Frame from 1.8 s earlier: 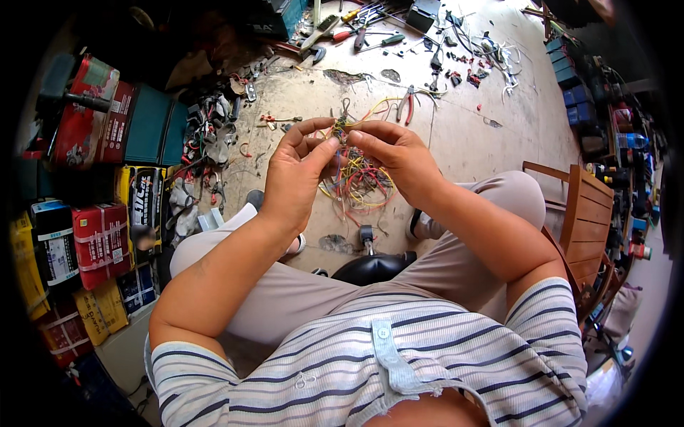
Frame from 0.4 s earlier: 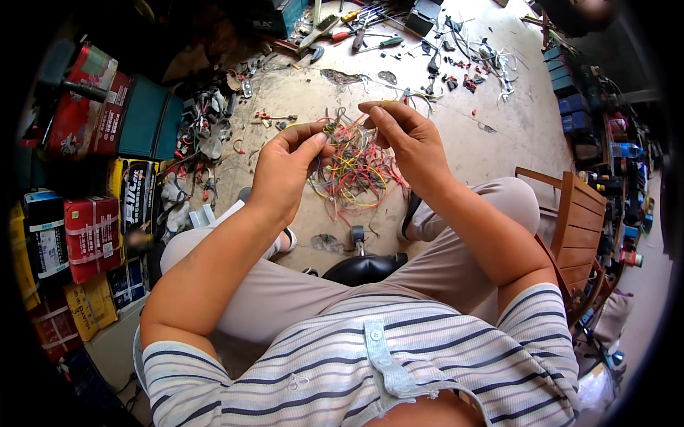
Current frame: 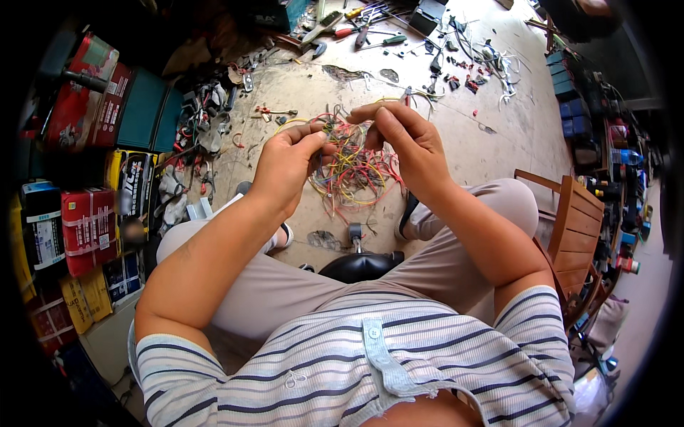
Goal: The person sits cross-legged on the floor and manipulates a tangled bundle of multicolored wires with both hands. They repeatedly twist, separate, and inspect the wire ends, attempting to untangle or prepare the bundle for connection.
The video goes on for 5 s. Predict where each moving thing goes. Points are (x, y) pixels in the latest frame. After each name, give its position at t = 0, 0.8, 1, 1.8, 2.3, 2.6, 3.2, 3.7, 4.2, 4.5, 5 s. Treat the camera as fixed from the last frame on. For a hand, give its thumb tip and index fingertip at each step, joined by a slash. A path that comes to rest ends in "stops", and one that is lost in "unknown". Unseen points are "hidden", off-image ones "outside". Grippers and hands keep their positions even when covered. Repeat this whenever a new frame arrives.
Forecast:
small twisted bundle of multicolored wires: (333, 128) (319, 130) (318, 118) (331, 121) (335, 122) (334, 124) (341, 127) (342, 128) stops
left hand: (321, 133)/(325, 130) (318, 131)/(322, 127) (312, 125)/(316, 118) (322, 131)/(321, 121) (325, 131)/(321, 119) (325, 133)/(321, 121) (329, 137)/(327, 124) stops
right hand: (379, 116)/(357, 113) (453, 76)/(426, 68) (405, 97)/(389, 96) (367, 117)/(362, 118) (352, 147)/(354, 139) (353, 143)/(355, 135) (361, 141)/(362, 136) (361, 144)/(365, 139) stops

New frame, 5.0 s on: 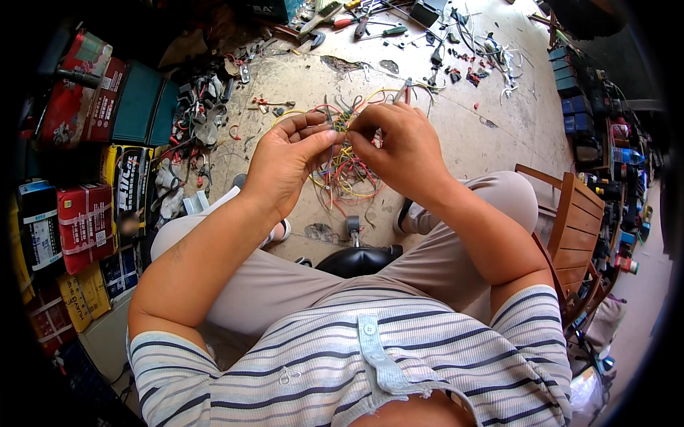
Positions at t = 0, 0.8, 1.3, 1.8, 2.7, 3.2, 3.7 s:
left hand: (328, 134)/(325, 120) (333, 135)/(322, 116) (334, 134)/(323, 113) (335, 136)/(324, 115) (336, 135)/(323, 106) stops

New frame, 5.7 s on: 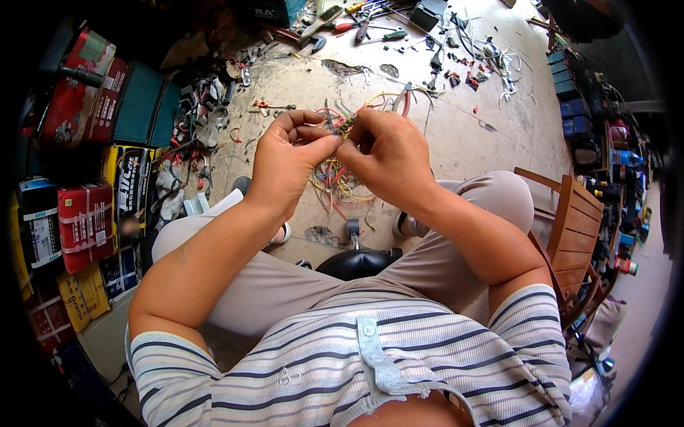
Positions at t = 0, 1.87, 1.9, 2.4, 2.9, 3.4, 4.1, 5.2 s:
right hand: (347, 144)/(361, 146) (352, 135)/(354, 135) (352, 134)/(354, 135) (352, 134)/(355, 134) (348, 136)/(351, 141) (351, 137)/(354, 142) stops

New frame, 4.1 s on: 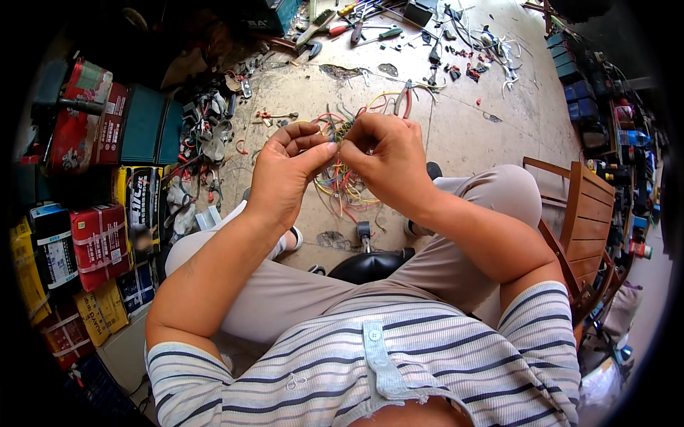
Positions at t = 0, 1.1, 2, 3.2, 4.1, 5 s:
small twisted bundle of multicolored wires: (342, 132) (341, 132) (328, 129) (344, 145) (335, 138) (325, 126)
left hand: (328, 147)/(315, 128) (333, 148)/(319, 129) (320, 140)/(313, 126) (334, 154)/(337, 150) (329, 148)/(327, 141) (317, 138)/(317, 133)
right hand: (347, 147)/(354, 150) (350, 149)/(356, 151) (347, 143)/(350, 142) (359, 138)/(361, 131) (359, 148)/(364, 145) (347, 145)/(350, 144)

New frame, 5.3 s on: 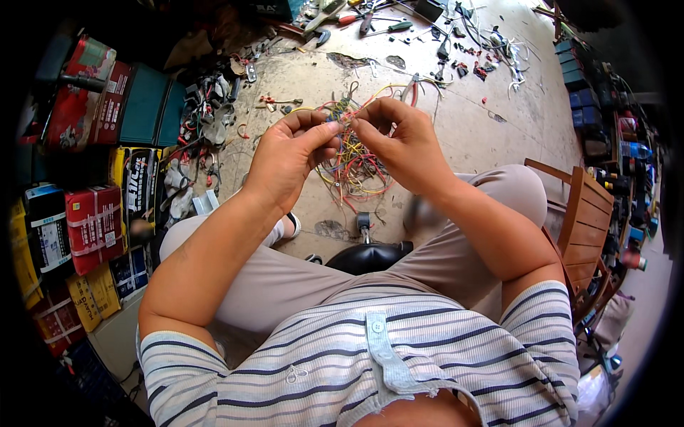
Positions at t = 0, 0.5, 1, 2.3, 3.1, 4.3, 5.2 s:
small twisted bundle of multicolored wires: (338, 112) (334, 102) (341, 107) (331, 107) (321, 105) (332, 119) (339, 121)
left hand: (330, 125)/(329, 120) (325, 118)/(319, 112) (335, 123)/(330, 115) (322, 114)/(328, 118) (314, 113)/(321, 112) (335, 127)/(328, 121) (339, 131)/(336, 124)
right hand: (359, 126)/(365, 127) (349, 144)/(353, 136) (339, 165)/(341, 152) (391, 98)/(384, 105) (356, 125)/(357, 124) (354, 129)/(354, 125) (356, 131)/(362, 132)

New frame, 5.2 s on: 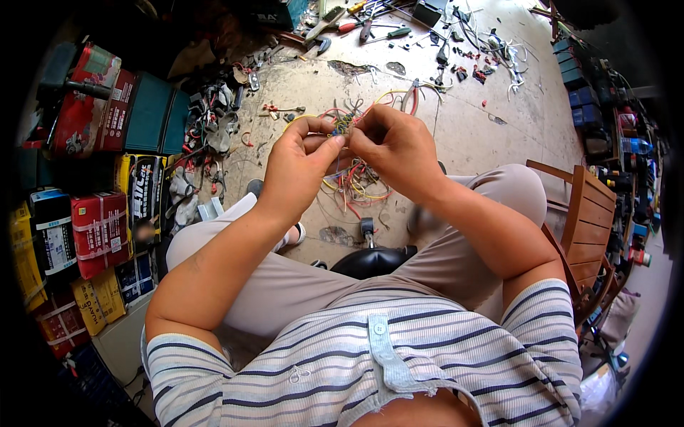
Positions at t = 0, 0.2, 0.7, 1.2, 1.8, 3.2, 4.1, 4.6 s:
small twisted bundle of multicolored wires: (340, 127) (341, 127) (345, 127) (339, 121) (344, 118) (363, 138) (368, 159) (347, 138)
left hand: (341, 137)/(338, 130) (338, 138)/(336, 132) (339, 141)/(339, 137) (335, 136)/(334, 131) (334, 132)/(335, 126) (344, 146)/(348, 153) (366, 177)/(368, 175) (337, 145)/(341, 147)
right hand: (357, 136)/(363, 137) (354, 139)/(362, 140) (354, 140)/(362, 140) (351, 133)/(355, 133) (368, 110)/(372, 110) (372, 138)/(368, 131) (374, 138)/(379, 135) (361, 138)/(357, 145)

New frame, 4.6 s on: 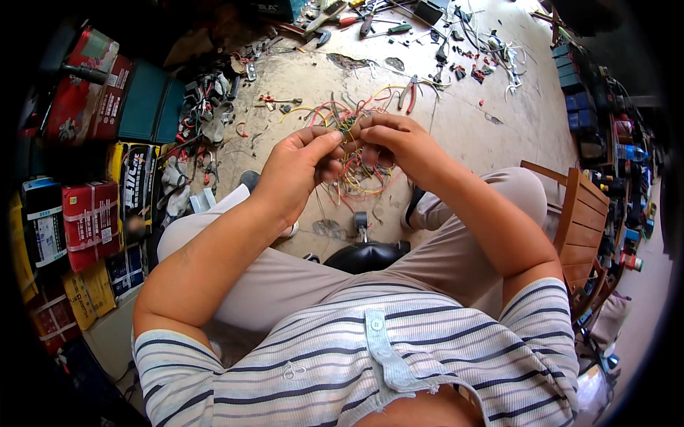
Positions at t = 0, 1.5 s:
small twisted bundle of multicolored wires: (347, 129) (359, 140)
left hand: (337, 136)/(341, 138) (354, 150)/(357, 153)

